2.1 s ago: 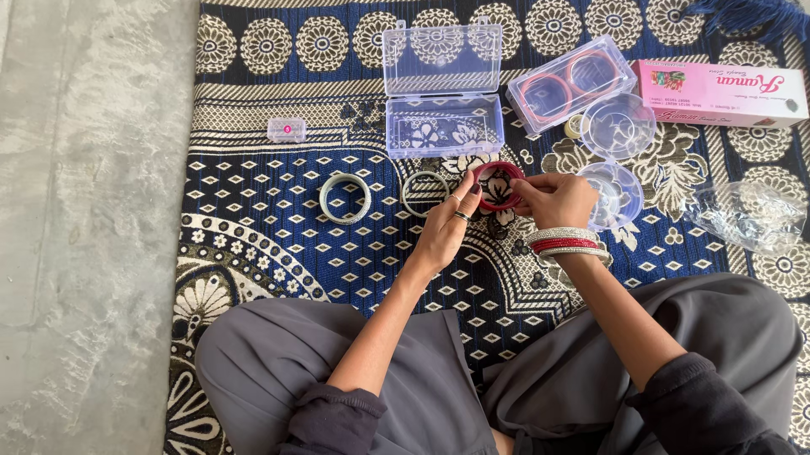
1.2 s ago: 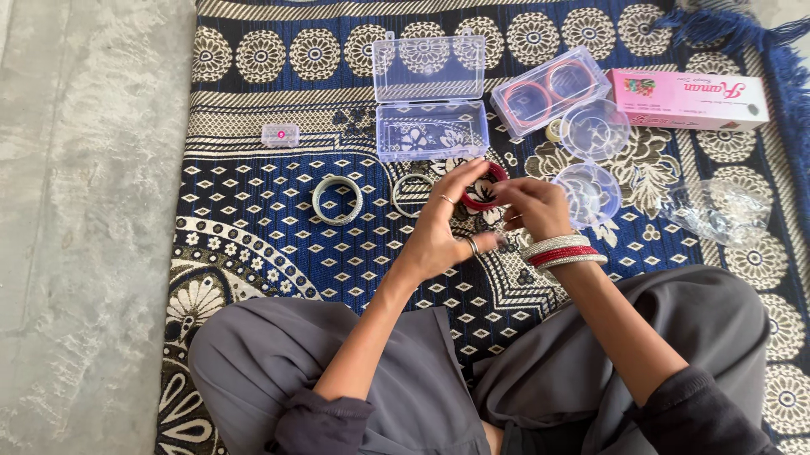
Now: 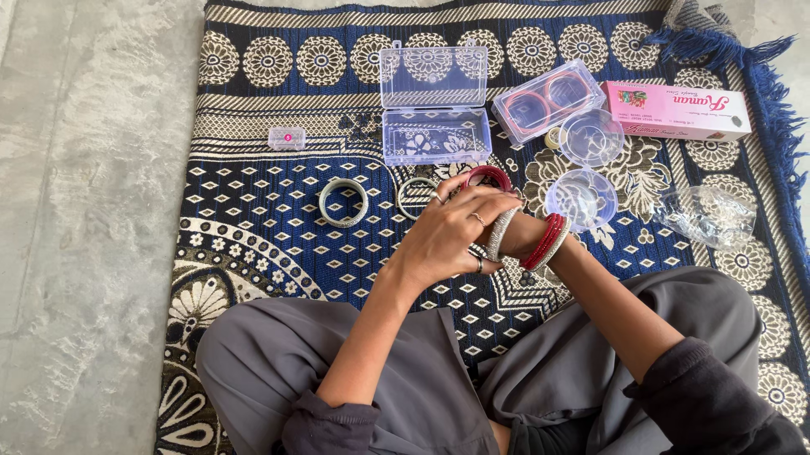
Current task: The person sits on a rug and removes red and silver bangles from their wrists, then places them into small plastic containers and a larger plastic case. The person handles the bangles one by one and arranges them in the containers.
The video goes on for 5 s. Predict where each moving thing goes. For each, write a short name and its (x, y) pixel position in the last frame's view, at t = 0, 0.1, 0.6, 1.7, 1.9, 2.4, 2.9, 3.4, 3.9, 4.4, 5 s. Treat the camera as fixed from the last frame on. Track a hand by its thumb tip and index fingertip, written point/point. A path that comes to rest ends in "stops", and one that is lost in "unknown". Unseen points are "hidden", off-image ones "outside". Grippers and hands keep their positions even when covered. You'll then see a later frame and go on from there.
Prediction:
wide silver bangle set: (501, 233) (499, 232) (494, 232) (423, 198) (424, 199) (424, 202) (415, 194) stops
red bangle set: (544, 241) (547, 242) (551, 247) (490, 246) (488, 239) (489, 241) (505, 243) (507, 260) (491, 246) (459, 228) (472, 207)
thin silver bangle set: (553, 246) (556, 247) (560, 251) (494, 253) (492, 245) (491, 248) (511, 250) (521, 258) (533, 258) (555, 262) (568, 279)
left hand: (501, 272)/(522, 200) (498, 273)/(516, 199) (488, 268)/(507, 196) (427, 227)/(412, 170) (424, 227)/(409, 173) (423, 231)/(408, 179) (467, 265)/(499, 183) (494, 285)/(535, 227) (486, 280)/(512, 208) (468, 265)/(481, 195) (484, 235)/(475, 181)
right hand: (477, 253)/(461, 231) (484, 262)/(465, 237) (481, 256)/(467, 238) (445, 198)/(447, 202) (442, 198)/(447, 204) (446, 200)/(446, 206) (444, 211)/(440, 201) (440, 237)/(415, 233) (488, 279)/(476, 260) (465, 254)/(454, 250) (492, 237)/(488, 223)

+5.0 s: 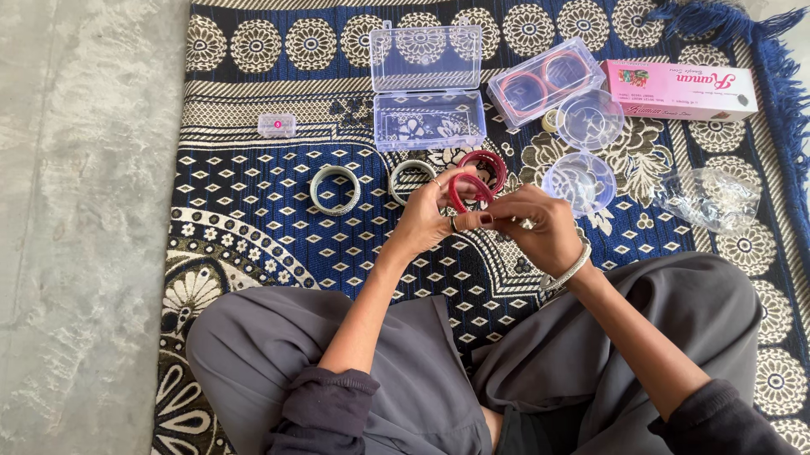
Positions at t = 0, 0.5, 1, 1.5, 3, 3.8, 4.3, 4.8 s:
red bangle set: (471, 195) (482, 174) (484, 170) hidden hidden hidden hidden hidden
thin silver bangle set: (570, 267) (556, 240) (548, 236) (548, 244) (439, 196) (413, 189) hidden hidden
left hand: (483, 223)/(474, 168) (448, 171)/(445, 152) (452, 169)/(449, 155) (511, 252)/(506, 160) (444, 232)/(449, 168) (395, 206)/(393, 169) (337, 207)/(340, 198) (352, 212)/(350, 168)
right hand: (491, 225)/(487, 211) (501, 187)/(496, 185) (506, 188)/(490, 182) (487, 218)/(476, 201) (457, 234)/(440, 229) (435, 218)/(419, 205) stops

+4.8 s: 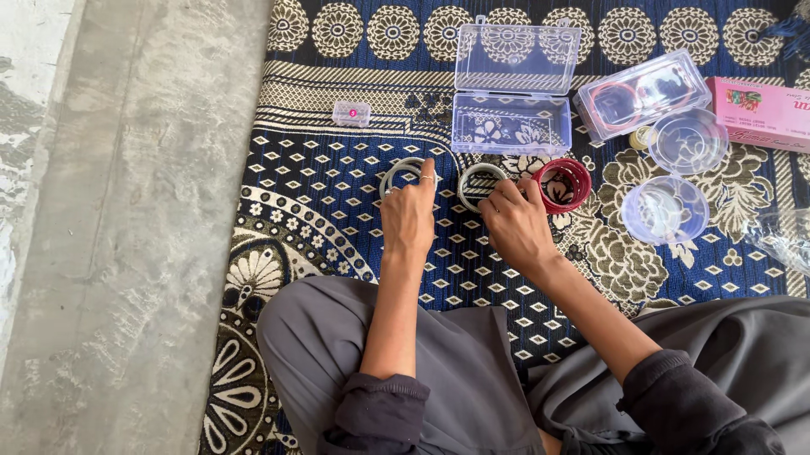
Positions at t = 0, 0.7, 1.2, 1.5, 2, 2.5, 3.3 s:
silver bangle stack: (405, 182) (387, 176) (384, 178) (384, 178) (385, 175) (381, 172) (377, 172)
silver bangle stack: (482, 187) (482, 187) (485, 190) (484, 189) (464, 187) (433, 171) (429, 169)
left hand: (417, 203)/(421, 158) (396, 193)/(389, 156) (407, 184)/(397, 189) (407, 191)/(398, 190) (405, 194)/(397, 194) (402, 192)/(393, 194) (484, 187)/(466, 145)
right hand: (499, 217)/(488, 207) (499, 224)/(489, 210) (499, 223)/(490, 212) (499, 222)/(489, 213) (476, 217)/(468, 207) (450, 205)/(440, 196) (522, 183)/(538, 160)

